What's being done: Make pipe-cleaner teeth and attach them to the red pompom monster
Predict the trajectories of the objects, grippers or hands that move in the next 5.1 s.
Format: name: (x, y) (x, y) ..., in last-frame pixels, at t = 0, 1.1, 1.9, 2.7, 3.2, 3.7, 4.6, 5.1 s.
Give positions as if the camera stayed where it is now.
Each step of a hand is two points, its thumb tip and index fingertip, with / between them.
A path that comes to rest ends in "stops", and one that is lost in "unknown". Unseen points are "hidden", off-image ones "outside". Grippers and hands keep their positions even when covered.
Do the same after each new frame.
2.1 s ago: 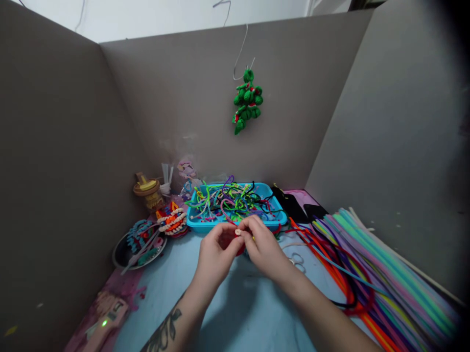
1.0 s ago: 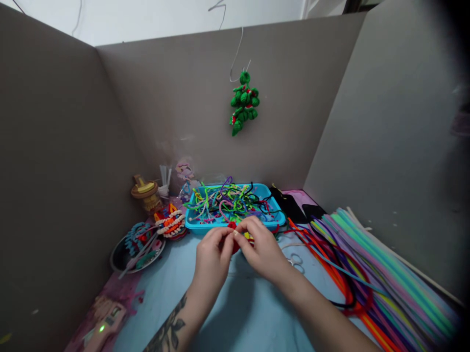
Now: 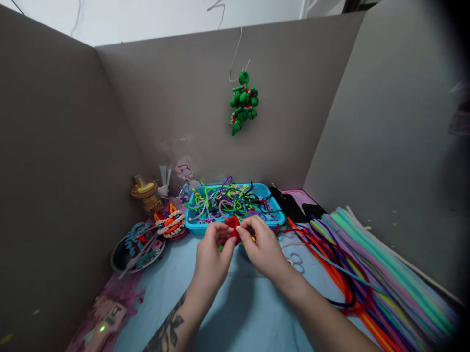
left hand: (235, 237)/(231, 232) (231, 242)/(231, 253) (234, 255)/(237, 266) (234, 257)/(237, 265) (232, 255)/(240, 262) (232, 254)/(237, 263) (232, 254)/(238, 264) (232, 256)/(235, 267)
right hand: (242, 228)/(241, 234) (240, 234)/(232, 238) (244, 251)/(242, 256) (245, 251)/(245, 255) (244, 247)/(243, 253) (243, 250)/(242, 256) (245, 249)/(242, 257) (246, 252)/(246, 260)

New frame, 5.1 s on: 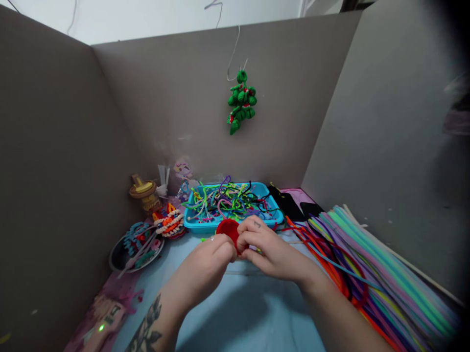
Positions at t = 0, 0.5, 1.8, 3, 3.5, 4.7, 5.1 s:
red pompom monster: (228, 233) (230, 234) (228, 225) (238, 226) (235, 229) (191, 310) (193, 310)
coiled cream pipe-cleaner teeth: hidden hidden (221, 211) (226, 215) (222, 217) (183, 301) (187, 304)
left hand: (230, 254)/(233, 266) (232, 254)/(234, 266) (216, 230)/(214, 214) (220, 223)/(219, 230) (223, 229)/(219, 221) (182, 306)/(183, 297) (186, 310)/(188, 304)
right hand: (244, 250)/(244, 258) (245, 252)/(245, 259) (232, 240)/(236, 214) (237, 240)/(239, 210) (232, 243)/(235, 212) (205, 312)/(191, 302) (203, 308)/(188, 303)

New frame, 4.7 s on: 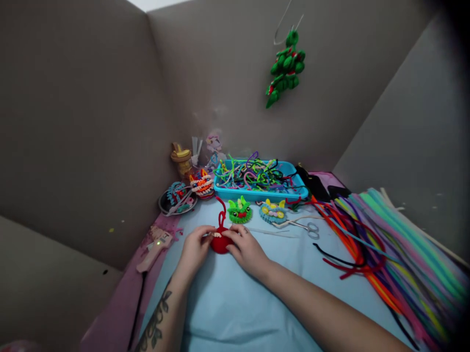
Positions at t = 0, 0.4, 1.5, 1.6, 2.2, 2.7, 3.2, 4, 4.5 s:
red pompom monster: (221, 242) (223, 243) (222, 243) (221, 243) (222, 243) (221, 242) (224, 241) (212, 231) (212, 231)
coiled cream pipe-cleaner teeth: (216, 235) (219, 237) (217, 240) (216, 241) (217, 238) (216, 238) (217, 237) (206, 229) (206, 229)
medium-length cream pipe cleaner: (293, 220) (293, 220) (293, 220) (293, 220) (293, 220) (293, 220) (290, 220) (285, 221) (279, 214)
left hand: (214, 238)/(216, 232) (218, 240)/(219, 237) (214, 238)/(216, 234) (212, 239)/(214, 234) (212, 236)/(214, 235) (212, 242)/(214, 238) (221, 247)/(212, 219) (220, 230)/(199, 204) (287, 218)/(286, 218)
right hand: (231, 246)/(221, 237) (230, 243)/(220, 237) (227, 245)/(219, 241) (227, 245)/(219, 241) (228, 245)/(218, 239) (229, 245)/(219, 237) (231, 245)/(226, 240) (293, 218)/(287, 218) (289, 219)/(281, 220)

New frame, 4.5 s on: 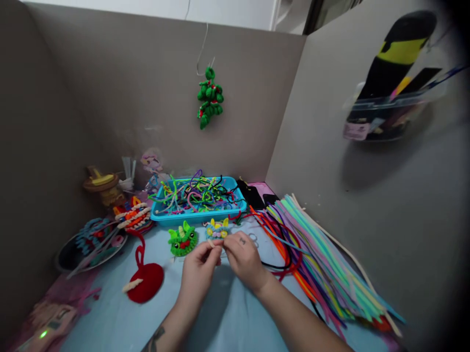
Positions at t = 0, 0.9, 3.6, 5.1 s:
medium-length cream pipe cleaner: (216, 243) (185, 265) hidden (188, 277)
left hand: (222, 247)/(224, 244) (179, 236)/(182, 232) (211, 268)/(214, 278) (182, 239)/(184, 240)
right hand: (228, 245)/(221, 247) (230, 240)/(225, 241) (273, 178)/(276, 175) (255, 242)/(251, 243)

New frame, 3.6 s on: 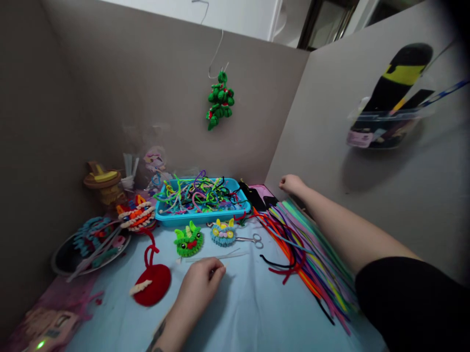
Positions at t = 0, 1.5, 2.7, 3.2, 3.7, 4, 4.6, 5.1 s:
medium-length cream pipe cleaner: hidden (205, 276) (202, 270) (205, 270) (208, 270) (210, 270) (208, 251) (206, 238)
long cream pipe cleaner: hidden (204, 252) (176, 242) (187, 242) (180, 237) (178, 236) (196, 230) (198, 297)
small metal scissors: (250, 240) (251, 241) (241, 276) (228, 270) (229, 271) (228, 273) (259, 238) (254, 241)
left hand: (223, 267)/(225, 277) (194, 238)/(196, 239) (195, 248)/(196, 248) (214, 259)/(217, 258) (213, 253)/(214, 255) (208, 251)/(209, 255) (224, 257)/(225, 263) (217, 250)/(213, 258)
right hand: (276, 181)/(278, 177) (260, 242)/(255, 243) (286, 315)/(233, 343) (250, 287)/(222, 326) (233, 284)/(223, 308) (221, 302)/(229, 313) (260, 246)/(260, 252) (260, 243)/(259, 245)

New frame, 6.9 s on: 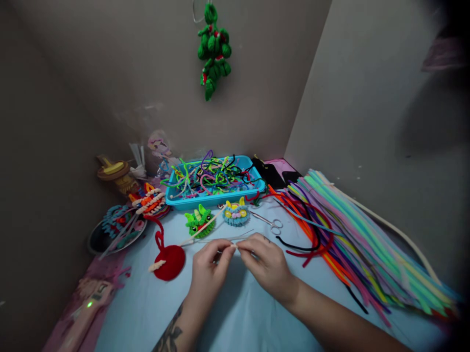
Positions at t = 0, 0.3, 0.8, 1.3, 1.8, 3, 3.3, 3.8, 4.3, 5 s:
long cream pipe cleaner: hidden hidden hidden hidden (213, 316) (201, 318) (199, 319) (208, 312) (196, 321) hidden
short cream pipe-cleaner piece: (234, 245) (233, 245) (233, 246) (233, 247) hidden (249, 281) (241, 282) (240, 262) (231, 252) hidden
left hand: (233, 249)/(235, 250) (231, 248)/(235, 250) (233, 248)/(236, 254) (236, 246)/(236, 258) (233, 246)/(233, 258) (240, 268)/(237, 275) (240, 264)/(235, 273) (234, 251)/(231, 257) (233, 255)/(231, 265) (231, 259)/(231, 270)
right hand: (242, 249)/(234, 250) (240, 247)/(234, 249) (241, 250)/(233, 251) (239, 253)/(228, 250) (245, 252)/(230, 249) (243, 261)/(230, 263) (244, 257)/(234, 262) (234, 267)/(228, 248) (240, 257)/(229, 256) (240, 260)/(233, 262)

